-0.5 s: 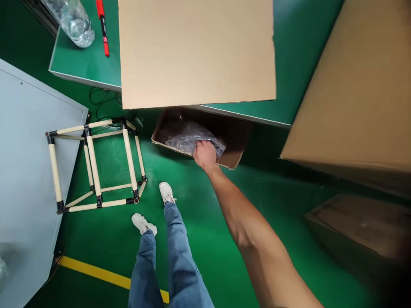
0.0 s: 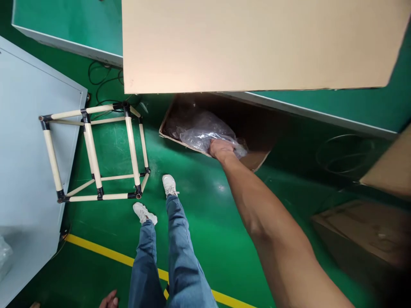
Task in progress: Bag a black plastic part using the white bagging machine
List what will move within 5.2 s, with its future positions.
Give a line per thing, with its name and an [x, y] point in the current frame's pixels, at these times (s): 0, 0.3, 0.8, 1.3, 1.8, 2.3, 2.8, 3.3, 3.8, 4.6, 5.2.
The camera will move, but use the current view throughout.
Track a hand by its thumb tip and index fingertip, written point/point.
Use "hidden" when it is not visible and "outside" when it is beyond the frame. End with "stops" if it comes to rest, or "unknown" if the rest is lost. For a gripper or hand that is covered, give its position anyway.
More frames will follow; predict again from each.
clear plastic bag: [215, 139] [221, 140] [185, 219] outside hidden hidden outside outside outside outside outside
right hand: [206, 144]/[209, 144] [215, 144]/[215, 146] [206, 209]/[198, 229] unknown

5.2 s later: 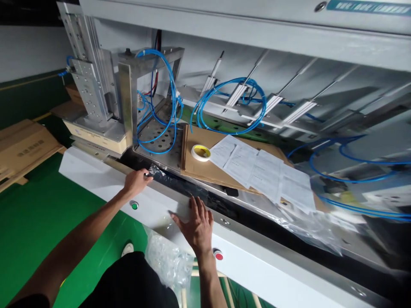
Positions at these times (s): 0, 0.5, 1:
left hand: [150, 177]/[147, 174] [153, 191]/[155, 177] [150, 192]/[154, 179]
right hand: [175, 213]/[192, 196] [185, 215]/[203, 199] [180, 220]/[192, 200]

